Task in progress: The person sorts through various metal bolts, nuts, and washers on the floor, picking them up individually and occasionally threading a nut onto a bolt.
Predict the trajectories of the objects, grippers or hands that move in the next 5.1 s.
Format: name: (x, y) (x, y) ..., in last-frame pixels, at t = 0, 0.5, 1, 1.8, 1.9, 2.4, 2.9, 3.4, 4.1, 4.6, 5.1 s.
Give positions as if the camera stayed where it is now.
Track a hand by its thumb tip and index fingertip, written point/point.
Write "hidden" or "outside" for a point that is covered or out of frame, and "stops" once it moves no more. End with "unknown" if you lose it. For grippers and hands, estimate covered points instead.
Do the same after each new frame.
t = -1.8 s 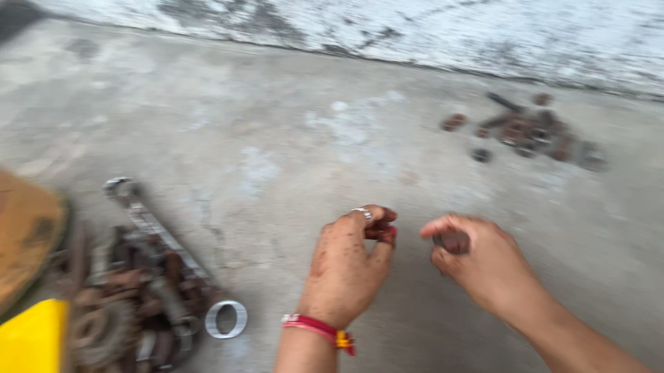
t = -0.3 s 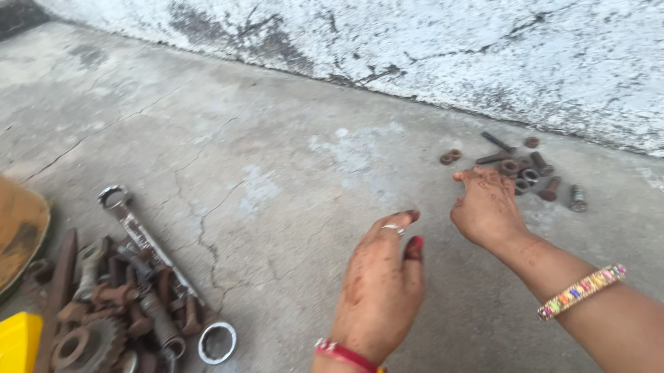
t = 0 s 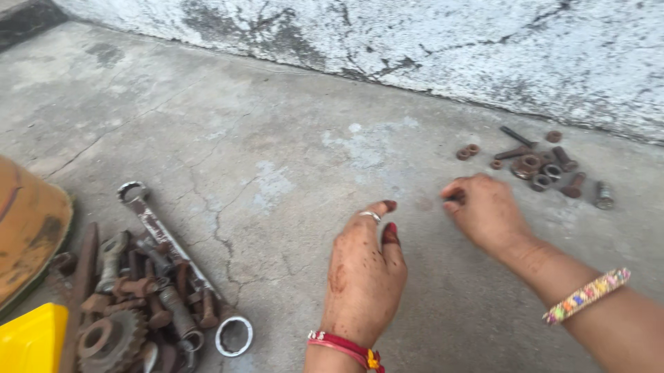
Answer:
silver hex bolt: (604, 195) (604, 195) (604, 195) (604, 195) hidden hidden hidden hidden (561, 191) (395, 216) (199, 255)
left hand: (384, 227)/(382, 208) (108, 278)/(104, 248) (127, 242)/(124, 215) (655, 215)/(649, 197) outside (608, 200)/(593, 201) outside outside (616, 211)/(616, 189) (369, 227)/(360, 211) (38, 275)/(45, 251)
right hand: (446, 205)/(445, 195) (157, 284)/(160, 260) (149, 262)/(136, 242) outside outside outside outside outside (642, 180)/(628, 157) (414, 210)/(414, 192) (157, 263)/(182, 239)

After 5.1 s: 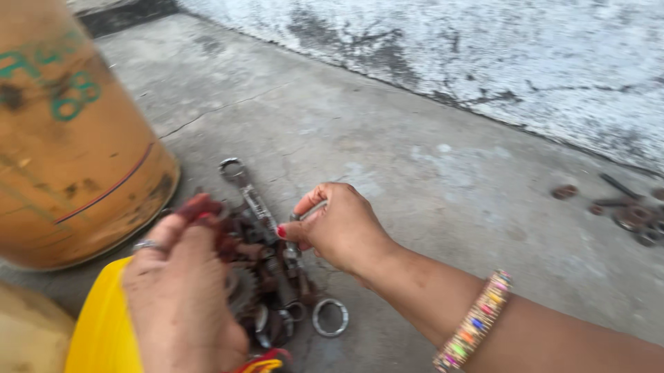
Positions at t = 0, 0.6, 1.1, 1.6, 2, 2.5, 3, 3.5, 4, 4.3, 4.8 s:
rusty hex bolt: outside outside outside outside outside outside outside outside (446, 261) (355, 296) (346, 335)
left hand: (209, 219)/(212, 201) (215, 220)/(215, 205) (519, 195)/(511, 180) outside outside/(661, 254) outside outside outside (408, 245)/(401, 222) (286, 253)/(289, 236) (300, 255)/(302, 241)
right hand: (282, 233)/(300, 217) (220, 227)/(229, 235) (511, 214)/(498, 226) outside outside outside outside outside (441, 258)/(433, 245) (353, 296)/(350, 276) (334, 333)/(338, 313)

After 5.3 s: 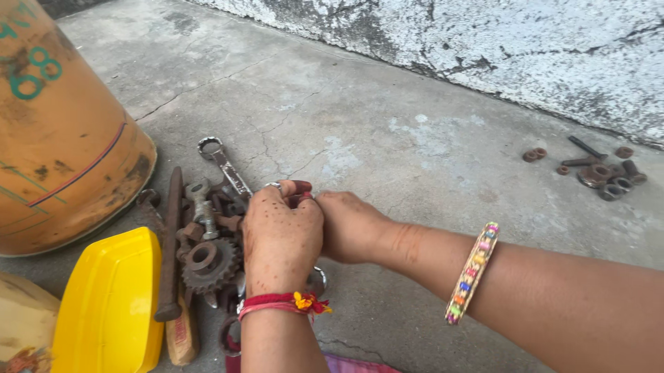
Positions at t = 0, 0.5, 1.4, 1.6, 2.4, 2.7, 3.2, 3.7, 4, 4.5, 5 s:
steel hex nut: (611, 192) (611, 192) hidden hidden (435, 201) (365, 211) hidden hidden hidden (249, 233) hidden
left hand: (303, 199)/(302, 192) (399, 196)/(402, 190) (539, 241)/(548, 205) (540, 248)/(544, 214) (428, 206)/(409, 185) (340, 215)/(343, 194) (225, 207)/(221, 196) (184, 198)/(181, 188) (246, 192)/(242, 186) (476, 204)/(476, 193) (565, 268)/(571, 246)
right hand: (306, 240)/(315, 233) (393, 210)/(400, 216) (573, 205)/(570, 189) (584, 208)/(579, 187) (415, 192)/(407, 194) (357, 217)/(347, 205) (232, 216)/(236, 208) (204, 238)/(211, 231) (254, 206)/(254, 199) (462, 206)/(454, 189) (644, 204)/(634, 192)

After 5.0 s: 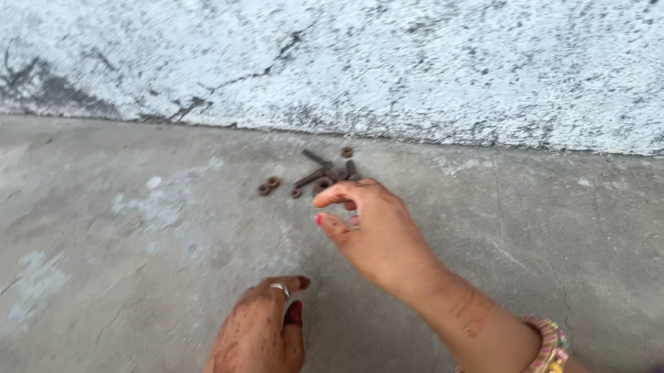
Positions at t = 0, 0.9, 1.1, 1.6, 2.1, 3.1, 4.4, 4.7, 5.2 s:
large rusty flanged nut: (323, 185) (323, 185) (326, 188) (335, 195) (346, 203) outside hidden hidden hidden
left hand: (297, 302)/(304, 272) (314, 204)/(308, 155) (327, 205)/(324, 180) (340, 212)/(329, 197) (333, 186)/(347, 190) outside outside outside (184, 322)/(192, 261)
right hand: (322, 222)/(322, 206) (343, 195)/(345, 185) (343, 195)/(344, 185) (349, 193)/(349, 183) (352, 173)/(356, 173) outside outside (57, 298)/(42, 261) (271, 228)/(248, 203)

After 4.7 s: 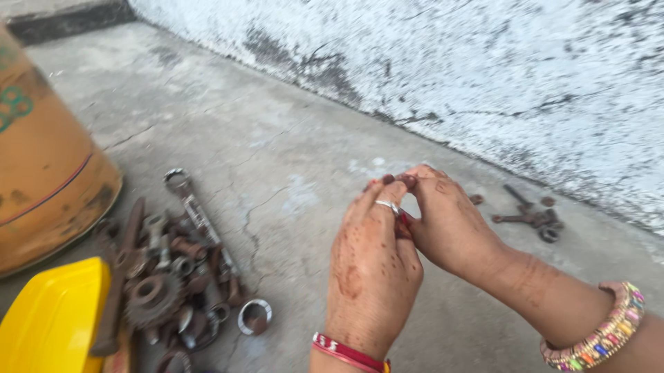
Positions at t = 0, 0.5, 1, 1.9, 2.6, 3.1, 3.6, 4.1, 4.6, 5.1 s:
long dark bolt: (513, 219) (512, 221) (511, 223) (377, 197) hidden hidden hidden hidden hidden hidden
left hand: (396, 224)/(401, 185) (468, 270)/(487, 233) (455, 261)/(471, 229) (370, 214)/(373, 199) (119, 254)/(116, 249) (143, 242)/(150, 244) (230, 205)/(235, 205) (303, 202)/(303, 199) (345, 204)/(345, 190) (440, 242)/(443, 234)
right hand: (398, 216)/(400, 190) (498, 239)/(482, 212) (535, 229)/(521, 221) (388, 202)/(378, 197) (127, 241)/(120, 236) (144, 246)/(131, 240) (233, 203)/(224, 191) (299, 202)/(291, 191) (344, 205)/(339, 194) (454, 229)/(456, 212)

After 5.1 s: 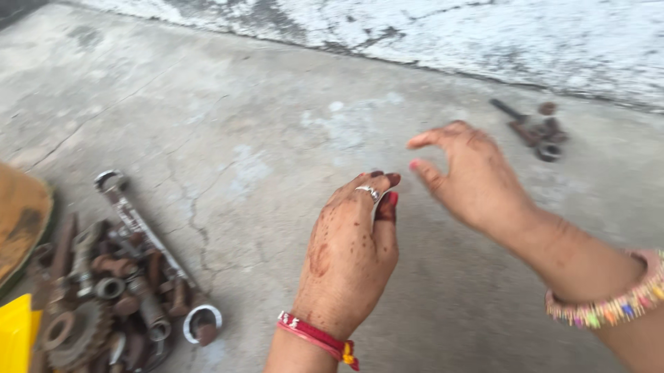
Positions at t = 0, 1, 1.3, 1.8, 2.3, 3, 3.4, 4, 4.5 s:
shiny steel hex nut: (548, 152) (489, 139) (217, 204) hidden hidden outside hidden hidden hidden
left hand: (387, 200)/(391, 186) (340, 180)/(340, 158) (144, 212)/(143, 192) (40, 285)/(49, 268) (54, 267)/(63, 262) (310, 179)/(303, 166) (586, 181)/(573, 156) (621, 145)/(597, 134) (580, 150)/(564, 131)
right hand: (419, 168)/(419, 146) (474, 148)/(478, 117) (265, 203)/(262, 186) (53, 311)/(39, 293) (89, 300)/(77, 283) (342, 203)/(325, 146) outside outside outside

